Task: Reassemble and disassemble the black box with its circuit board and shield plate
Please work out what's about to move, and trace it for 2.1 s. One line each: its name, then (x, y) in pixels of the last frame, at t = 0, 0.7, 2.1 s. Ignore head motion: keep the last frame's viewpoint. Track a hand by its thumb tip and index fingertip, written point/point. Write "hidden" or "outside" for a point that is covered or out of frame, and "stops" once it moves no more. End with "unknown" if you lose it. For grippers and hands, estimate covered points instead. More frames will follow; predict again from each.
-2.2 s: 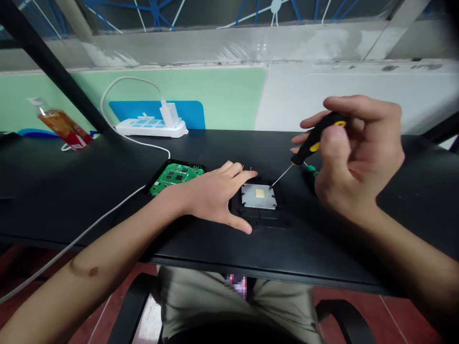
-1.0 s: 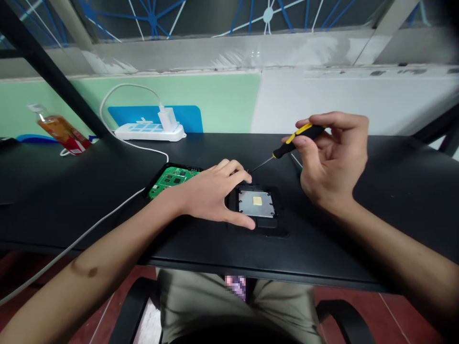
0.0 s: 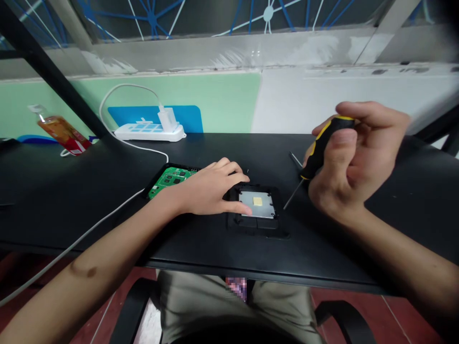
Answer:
black and yellow screwdriver: (317, 158) (306, 164) (304, 173)
left hand: (252, 216)/(249, 184) (246, 250)/(257, 186) (246, 249)/(257, 186)
right hand: (339, 138)/(342, 101) (322, 159)/(330, 111) (303, 159)/(330, 123)

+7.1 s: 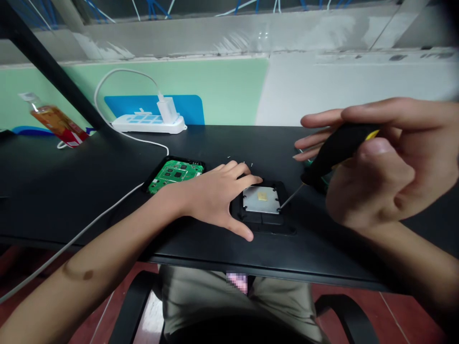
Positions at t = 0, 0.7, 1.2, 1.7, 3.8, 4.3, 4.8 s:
black and yellow screwdriver: (326, 158) (329, 161) (325, 162) (324, 161) (324, 158) (324, 157) (342, 150)
right hand: (368, 141)/(348, 112) (303, 163)/(358, 111) (322, 151)/(357, 118) (316, 149)/(352, 126) (369, 150)/(364, 108) (358, 148)/(367, 103) (397, 138)/(404, 85)

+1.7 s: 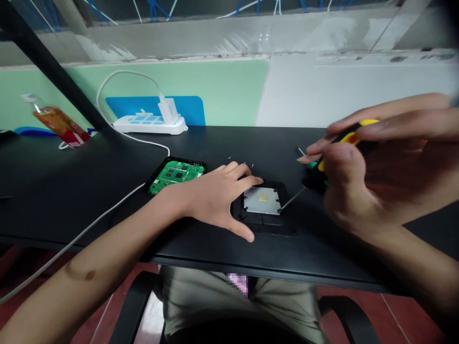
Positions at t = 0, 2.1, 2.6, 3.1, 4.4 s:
black and yellow screwdriver: (324, 163) (325, 161) (325, 159) (342, 152) (324, 138)
left hand: (251, 243)/(263, 181) (251, 243)/(262, 182) (251, 243)/(262, 182) (252, 243)/(261, 182) (258, 211)/(258, 179)
right hand: (317, 151)/(352, 128) (369, 152)/(365, 111) (358, 151)/(367, 107) (398, 141)/(404, 89) (348, 132)/(386, 92)

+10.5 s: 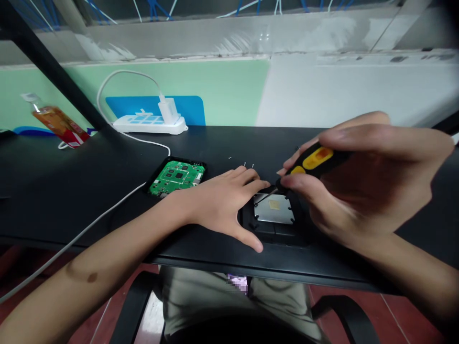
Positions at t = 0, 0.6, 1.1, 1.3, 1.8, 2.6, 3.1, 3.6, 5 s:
black and yellow screwdriver: (303, 167) (305, 161) (303, 160) (306, 168) (305, 162) (306, 156) (333, 136) (313, 135) (293, 167)
left hand: (261, 254)/(272, 191) (262, 254)/(272, 189) (262, 254)/(274, 190) (262, 255)/(271, 191) (261, 253)/(271, 189) (261, 255)/(270, 187) (260, 257)/(265, 179) (267, 216)/(264, 180) (261, 264)/(272, 184)
right hand: (278, 180)/(330, 122) (296, 178)/(350, 121) (302, 186)/(353, 122) (279, 185)/(337, 126) (287, 186)/(355, 128) (294, 172)/(338, 107) (342, 129)/(387, 69) (306, 131)/(335, 105) (278, 165)/(278, 155)

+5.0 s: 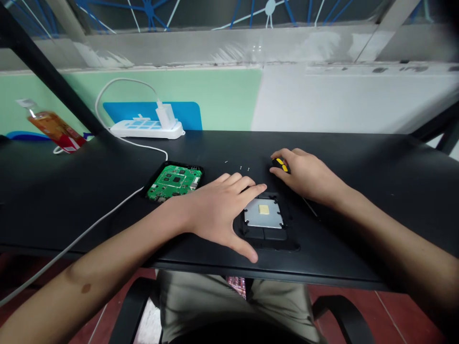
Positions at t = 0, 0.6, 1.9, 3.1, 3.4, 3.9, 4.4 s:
black and yellow screwdriver: (286, 170) (298, 179) stops
green-handled screwdriver: hidden hidden hidden hidden (322, 171) (310, 170) hidden
silver shield plate: (263, 213) (259, 207) (259, 204) (259, 204) (259, 204) (258, 205) (258, 183)
black plastic box cover: (264, 225) (261, 217) stops
left hand: (257, 265)/(267, 187) (254, 249)/(265, 180) (253, 249)/(263, 181) (253, 247)/(257, 189) (254, 249)/(258, 186) (254, 246)/(258, 179) (263, 208)/(259, 167)
right hand: (272, 168)/(272, 158) (287, 156)/(301, 158) unknown

